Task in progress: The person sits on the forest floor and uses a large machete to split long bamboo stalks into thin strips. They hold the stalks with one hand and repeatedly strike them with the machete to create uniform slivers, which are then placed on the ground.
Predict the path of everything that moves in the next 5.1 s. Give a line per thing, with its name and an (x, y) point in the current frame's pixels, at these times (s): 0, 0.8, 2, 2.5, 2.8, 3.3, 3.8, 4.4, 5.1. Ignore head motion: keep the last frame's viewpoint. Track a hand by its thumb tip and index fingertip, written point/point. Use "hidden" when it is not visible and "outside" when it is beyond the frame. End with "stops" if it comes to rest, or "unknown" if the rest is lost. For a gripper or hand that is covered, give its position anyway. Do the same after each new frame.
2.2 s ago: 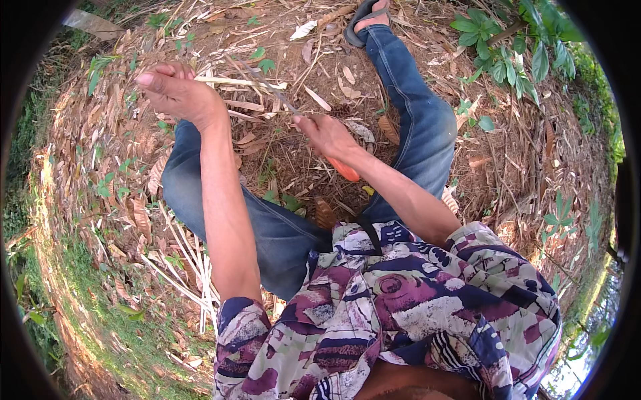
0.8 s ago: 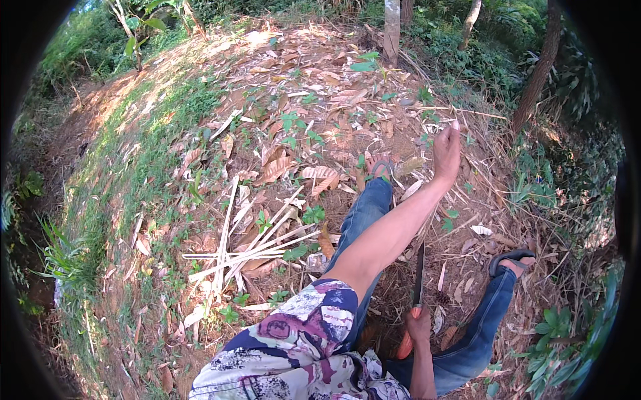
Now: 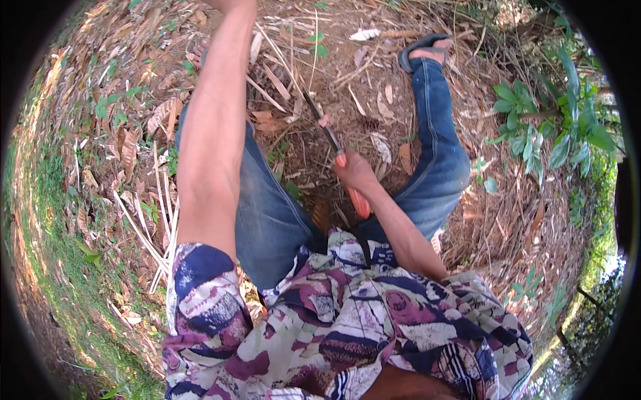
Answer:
machete with orange handle: (329, 135) (318, 96) (331, 134) (327, 135) (325, 138) (324, 118) (311, 104) (361, 33) outside
thin pale bamboo strip: (270, 42) (272, 23) (279, 31) (283, 40) (232, 60) (190, 8) outside outside (319, 61)
left hand: outside outside outside (296, 63)/(293, 65) (274, 71)/(270, 71) (221, 16)/(239, 25) outside/(209, 11) (297, 15)/(317, 26) (284, 112)/(304, 107)
right hand: (337, 164)/(344, 156) (327, 140)/(335, 126) (336, 161)/(342, 157) (332, 163)/(340, 156) (331, 163)/(338, 153) (337, 161)/(346, 144) (338, 153)/(344, 138) (399, 96)/(413, 79) (452, 59)/(455, 42)

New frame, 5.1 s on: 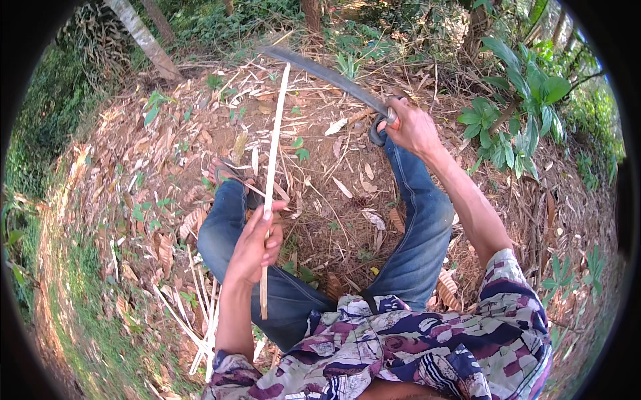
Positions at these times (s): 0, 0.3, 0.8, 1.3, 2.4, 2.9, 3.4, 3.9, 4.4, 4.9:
machete with orange handle: (346, 85) (331, 115) (326, 140) (349, 214) (349, 217) (349, 210) (319, 166) (319, 147) (317, 169) (355, 120)
thin pale bamboo strip: (271, 180) (313, 222) (300, 254) (182, 286) (176, 217) stops
thin pale bamboo strip: hidden hidden hidden hidden (169, 278) (158, 232) (277, 173) (280, 143) (297, 138) (306, 153)
left hand: (273, 212)/(287, 206) (303, 237)/(319, 237) (292, 270)/(303, 282) (170, 285)/(184, 277) (185, 298)/(182, 298) (99, 165)/(107, 144) (250, 130)/(257, 121) (304, 189)/(317, 192) (292, 200)/(297, 206) (294, 217)/(298, 222)
right hand: (391, 125)/(387, 109) (381, 149)/(377, 134) (364, 169)/(360, 158) (363, 231)/(366, 231) (363, 236)/(366, 238) (353, 240)/(357, 236) (314, 248)/(320, 229) (314, 217)/(321, 202) (374, 172)/(368, 161) (417, 144)/(416, 134)

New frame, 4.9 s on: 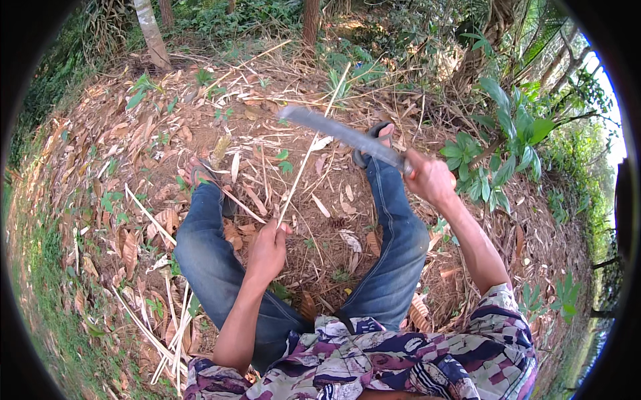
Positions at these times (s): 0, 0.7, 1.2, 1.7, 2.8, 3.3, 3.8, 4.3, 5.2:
machete with orange handle: (356, 139) (323, 202) (385, 117) (303, 231) (408, 122) (358, 131) (395, 130) (356, 186) (415, 131)
thin pale bamboo strip: (303, 165) (297, 161) (308, 193) (306, 194) (292, 232) (316, 231) (273, 206) (309, 145) (344, 159)
left hand: (282, 229)/(285, 235) (286, 235)/(293, 241) (286, 268)/(292, 270) (298, 242)/(305, 252) (284, 289)/(291, 305) (297, 290)/(302, 309) (280, 278)/(291, 289) (328, 222)/(332, 217) (308, 182)/(301, 189)
right hand: (412, 172)/(413, 163) (384, 212)/(382, 199) (412, 155)/(413, 149) (364, 233)/(358, 221) (427, 157)/(429, 148) (400, 169)/(399, 160) (393, 174)/(396, 173) (344, 241)/(353, 237) (431, 188)/(440, 177)

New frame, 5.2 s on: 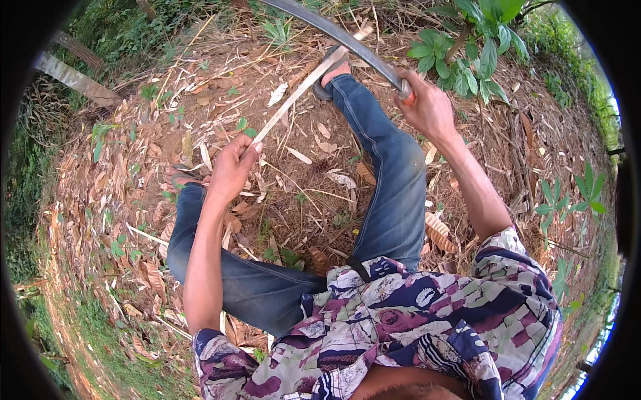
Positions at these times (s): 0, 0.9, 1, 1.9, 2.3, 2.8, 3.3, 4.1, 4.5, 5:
machete with orange handle: (351, 43) (301, 111) (319, 72) (367, 37) (305, 103) (292, 108) (336, 39) (288, 126) (287, 96) (303, 83)
thin pale bamboo strip: (285, 106) (261, 135) (263, 136) (254, 133) (251, 128) (252, 138) (261, 145) (258, 149) (259, 140) (264, 151)
left hand: (259, 146)/(256, 156) (255, 147)/(266, 162) (259, 151)/(270, 166) (249, 142)/(262, 151) (251, 132)/(266, 136) (251, 142)/(265, 146) (259, 154)/(274, 160) (258, 146)/(268, 143) (257, 146)/(269, 141) (261, 157)/(273, 151)
right hand: (396, 97)/(401, 81) (362, 103)/(359, 94) (371, 90)/(369, 81) (400, 72)/(402, 65) (364, 114)/(360, 102) (350, 109)/(345, 98) (375, 64)/(374, 56) (347, 119)/(341, 109) (347, 99)/(343, 89) (363, 79)/(358, 68)

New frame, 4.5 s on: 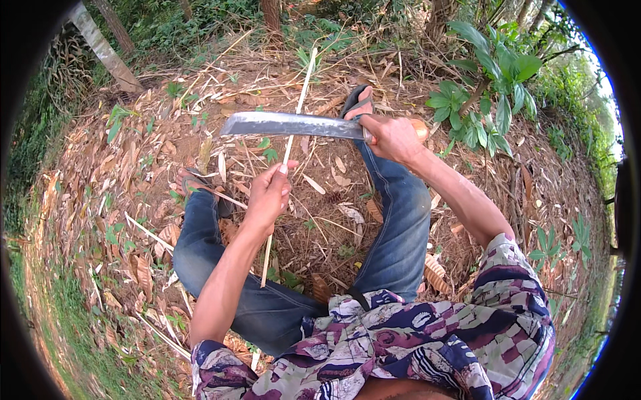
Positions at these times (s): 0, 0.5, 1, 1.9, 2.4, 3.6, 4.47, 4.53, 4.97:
machete with orange handle: (316, 126) (330, 117) (363, 86) (322, 170) (335, 150) (249, 165) (294, 201) (303, 206) (318, 204)
thin pale bamboo strip: (285, 162) (287, 173) (293, 179) (266, 159) (258, 166) (218, 151) (220, 158) (222, 160) (194, 175)
left hand: (284, 167)/(294, 165) (284, 178)/(296, 175) (290, 186)/(301, 182) (271, 159)/(269, 158) (170, 145)/(180, 132) (206, 149)/(202, 149) (194, 144)/(188, 144) (192, 146)/(187, 146) (141, 146)/(138, 138)
right hand: (369, 138)/(367, 128) (384, 122)/(382, 111) (398, 116)/(397, 108) (326, 224)/(330, 216) (345, 210)/(345, 198) (279, 205)/(278, 194) (309, 226)/(315, 223) (313, 227)/(320, 226) (327, 220)/(332, 218)

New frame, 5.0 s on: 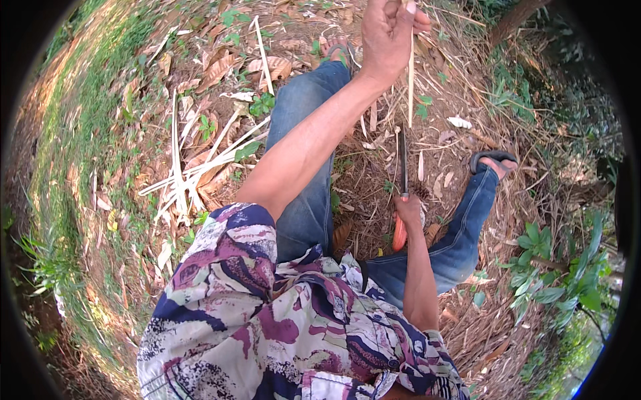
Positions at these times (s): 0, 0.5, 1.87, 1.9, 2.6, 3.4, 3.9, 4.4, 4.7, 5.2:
machete with orange handle: (404, 180) (402, 178) (464, 122) (473, 114) (535, 129) (426, 130) (484, 120) (510, 125) (444, 122) (440, 119)
thin pale bamboo strip: (412, 60) (164, 70) hidden hidden hidden hidden hidden hidden hidden hidden
flat pale bamboo strip: hidden hidden (413, 66) (414, 71) (428, 121) (449, 115) (427, 127) (417, 106) (389, 95) (392, 109)
right hand: (395, 197)/(398, 200) (394, 198)/(396, 201) (427, 146)/(432, 146) (436, 135)/(440, 134) (508, 127)/(508, 123) (463, 182)/(470, 168) (497, 182)/(507, 167) (506, 180)/(517, 173) (467, 191)/(478, 179) (461, 182)/(471, 166)

